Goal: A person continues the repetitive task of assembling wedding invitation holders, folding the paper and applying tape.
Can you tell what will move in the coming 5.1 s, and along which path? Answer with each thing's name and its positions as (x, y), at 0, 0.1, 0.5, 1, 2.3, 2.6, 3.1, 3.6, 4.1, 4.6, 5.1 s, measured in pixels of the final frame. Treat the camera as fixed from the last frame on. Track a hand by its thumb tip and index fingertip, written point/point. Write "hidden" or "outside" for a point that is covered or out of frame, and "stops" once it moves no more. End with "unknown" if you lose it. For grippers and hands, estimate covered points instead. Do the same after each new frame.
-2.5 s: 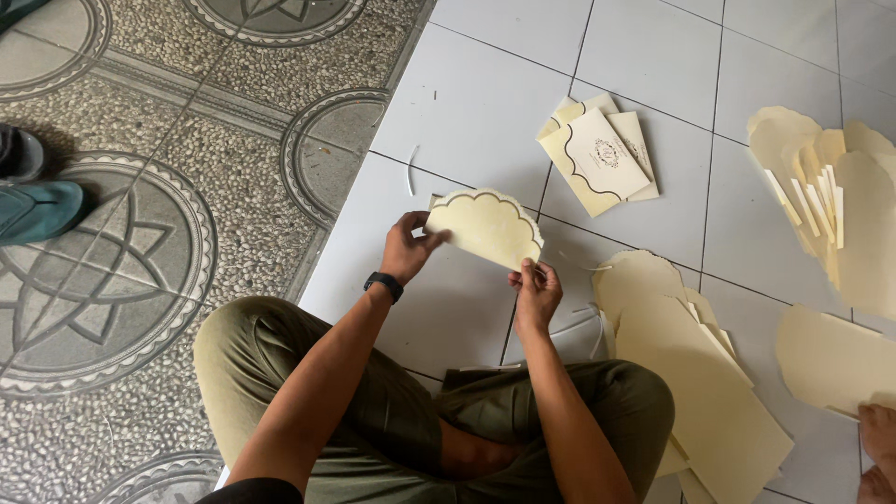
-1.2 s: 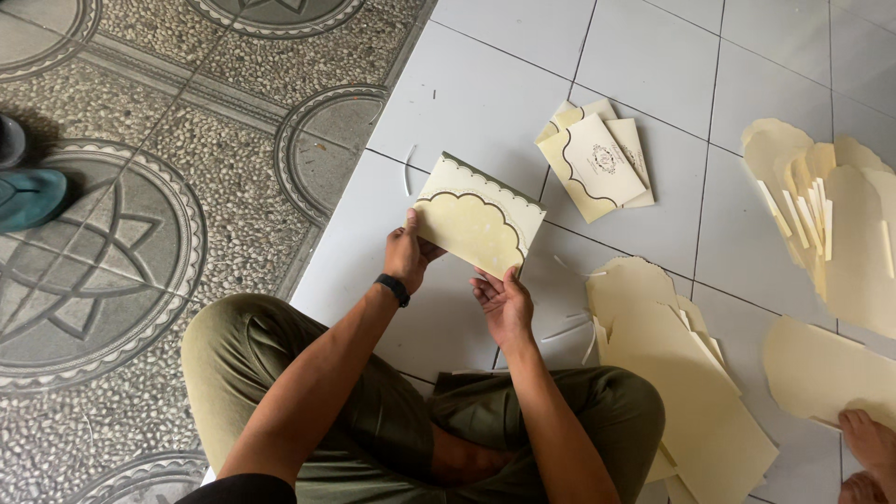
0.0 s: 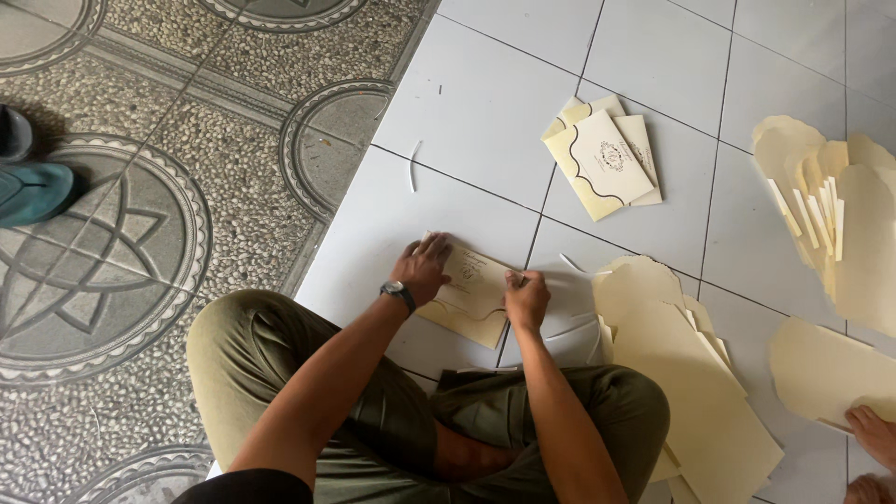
cream scalloped invitation holder with monogram: (469, 291) (469, 289) (468, 284) (467, 294) (618, 170) stops
cream scalloped invitation holder sheet: (696, 402) (696, 402) (696, 402) (696, 402) (690, 394) (700, 403) (701, 398) (722, 305) (518, 209) (495, 244) (517, 242)
left hand: (450, 281)/(449, 243) (449, 282)/(451, 245) (457, 300)/(451, 245) (432, 295)/(448, 234) (445, 282)/(420, 213) (446, 282)/(422, 214) (445, 282)/(421, 214) (465, 257)/(454, 214) (441, 251)/(467, 220) (453, 242)/(456, 229) (454, 251)/(454, 248)
right hand: (508, 272)/(514, 278) (498, 274)/(515, 258) (467, 294)/(481, 258) (483, 308)/(512, 266) (685, 405)/(719, 358) (697, 415)/(749, 384) (754, 397)/(758, 400) (818, 315)/(819, 310) (576, 236)/(582, 227) (544, 269)/(549, 263) (553, 272)/(568, 269)

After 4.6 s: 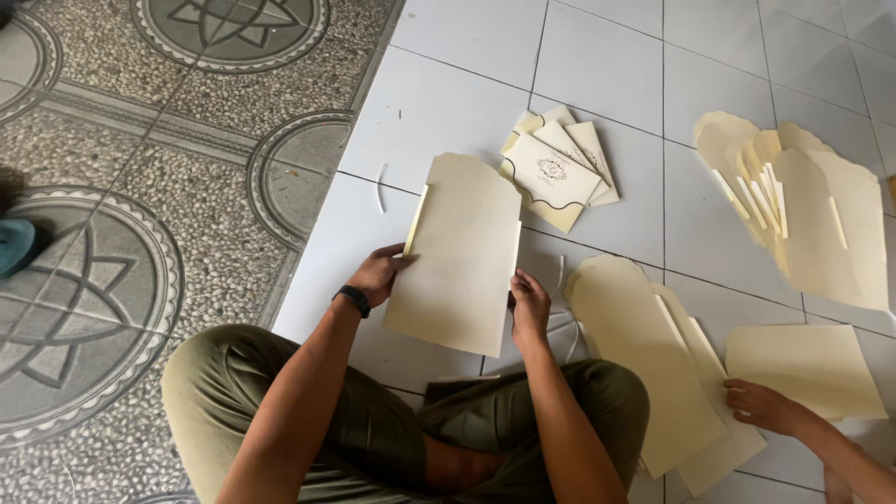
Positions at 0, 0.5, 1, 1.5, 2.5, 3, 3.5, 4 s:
cream scalloped invitation holder sheet: (458, 255) (479, 251) (497, 237) (492, 235) (494, 218) (476, 208) (469, 205) (468, 205)
left hand: (420, 257)/(423, 245) (424, 267)/(424, 264) (425, 255)/(427, 255) (465, 297)/(465, 280) (463, 289)/(462, 275) stops
right hand: (512, 275)/(517, 268) (521, 276)/(535, 272) (529, 272)/(548, 264) (509, 270)/(523, 263) (462, 296)/(462, 296) (460, 297)/(463, 295) (464, 297)/(465, 294) (467, 299)/(467, 296)

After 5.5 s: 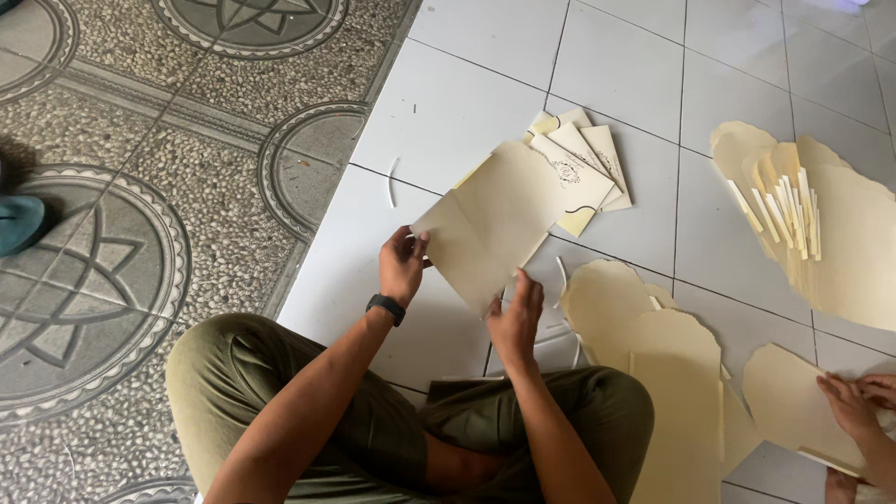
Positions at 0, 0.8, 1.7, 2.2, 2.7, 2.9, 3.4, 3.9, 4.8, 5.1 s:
cream scalloped invitation holder sheet: (490, 227) (509, 265) (485, 287) (455, 278) (456, 283) (465, 286) (471, 287) (477, 285) (474, 292) (473, 296)
white tape backing strip: hidden hidden (457, 228) (560, 260) (547, 267) stops
left hand: (426, 230)/(426, 227) (449, 239)/(454, 232) (442, 241)/(446, 235) (396, 217)/(399, 210) (388, 223)/(386, 215) (387, 219)/(390, 223) (415, 239)/(423, 244) (429, 248)/(435, 249) (422, 258)/(432, 265) (424, 260)/(439, 267)
right hand: (492, 299)/(516, 274) (456, 230)/(453, 225) (469, 229)/(465, 225) (583, 258)/(580, 264) (452, 271)/(456, 234) (435, 278)/(443, 237) (433, 278)/(437, 239) (436, 288)/(435, 249) (420, 312)/(427, 270) (427, 310)/(434, 278)

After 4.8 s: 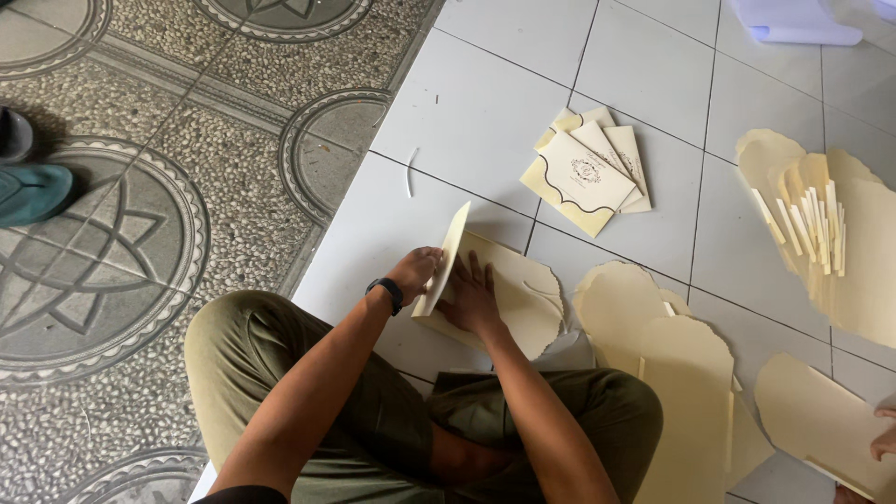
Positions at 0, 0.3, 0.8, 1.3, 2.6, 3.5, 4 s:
cream scalloped invitation holder sheet: (487, 287) (486, 291) (488, 295) (488, 291) (488, 249) stops
left hand: (437, 250)/(446, 257) (439, 252)/(453, 260) (451, 254)/(448, 255) (432, 294)/(440, 262) (432, 292)/(442, 255) (437, 270)/(447, 248) (433, 239)/(443, 216)
right hand: (432, 303)/(441, 262) (439, 302)/(447, 270) (437, 332)/(445, 295) (437, 333)/(430, 324) (467, 327)/(438, 300) (466, 325)/(451, 296) (468, 320)/(453, 294)

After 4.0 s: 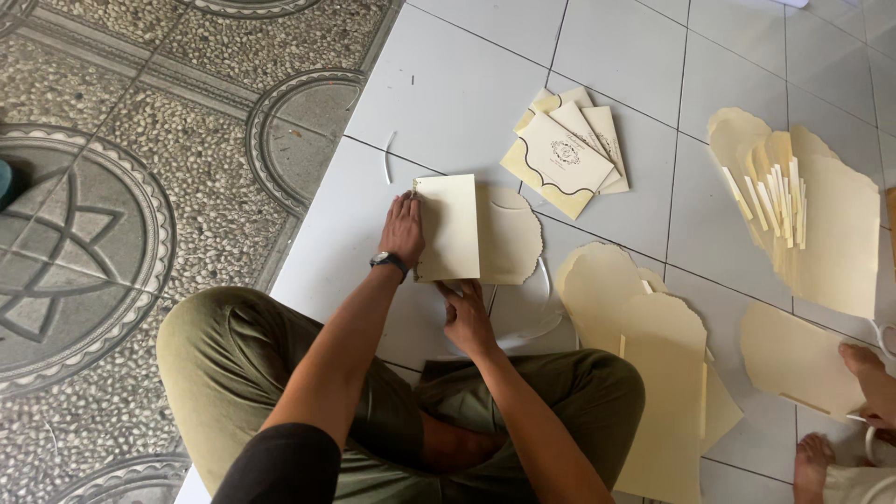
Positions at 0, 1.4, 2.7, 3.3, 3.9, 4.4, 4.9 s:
left hand: (413, 225)/(422, 201) (444, 206)/(432, 181) (445, 209)/(434, 183) (458, 217)/(440, 184) stops
right hand: (451, 306)/(435, 281) (491, 215)/(491, 184) (447, 211)/(445, 174) (480, 218)/(478, 192) (442, 303)/(434, 288) (456, 313)/(440, 290) (460, 311)/(459, 280)

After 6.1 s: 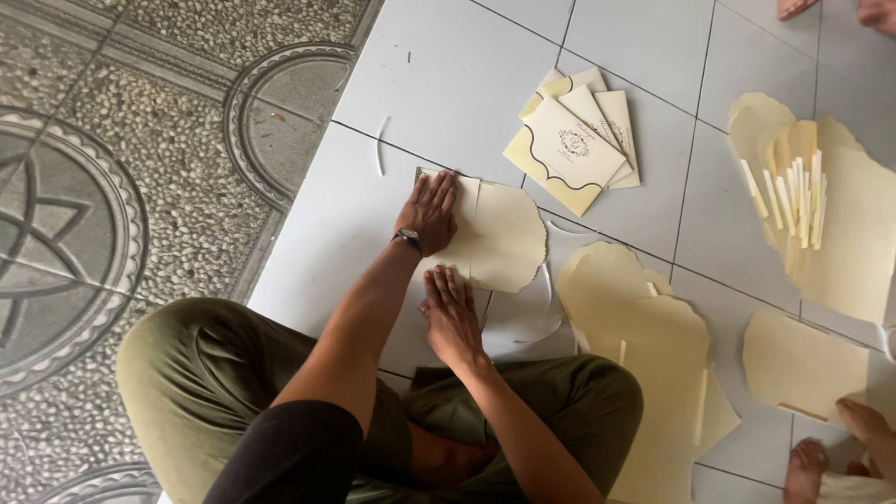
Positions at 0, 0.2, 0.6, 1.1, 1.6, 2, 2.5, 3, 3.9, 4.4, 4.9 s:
cream scalloped invitation holder sheet: (476, 232) (481, 231) (483, 227) (462, 246) (478, 257) (458, 305) (457, 312) (459, 292) (454, 304) (436, 317) (456, 313)
left hand: (453, 222)/(458, 186) (469, 217)/(472, 181) (477, 210)/(475, 173) (440, 218)/(438, 198) (438, 226)/(446, 210) (428, 238)/(435, 230) (423, 230)/(441, 238) (425, 243)/(437, 224) (436, 272)/(440, 255) (448, 301)/(442, 293) (443, 280)/(442, 273)
right hand: (422, 306)/(429, 275) (427, 305)/(439, 275) (439, 299)/(456, 275) (511, 267)/(536, 257) (525, 274)/(528, 261) (525, 287)/(525, 276) (527, 289)/(515, 281) (540, 290)/(529, 268) (537, 284)/(527, 278) (481, 298)/(480, 294) (507, 292)/(505, 291)

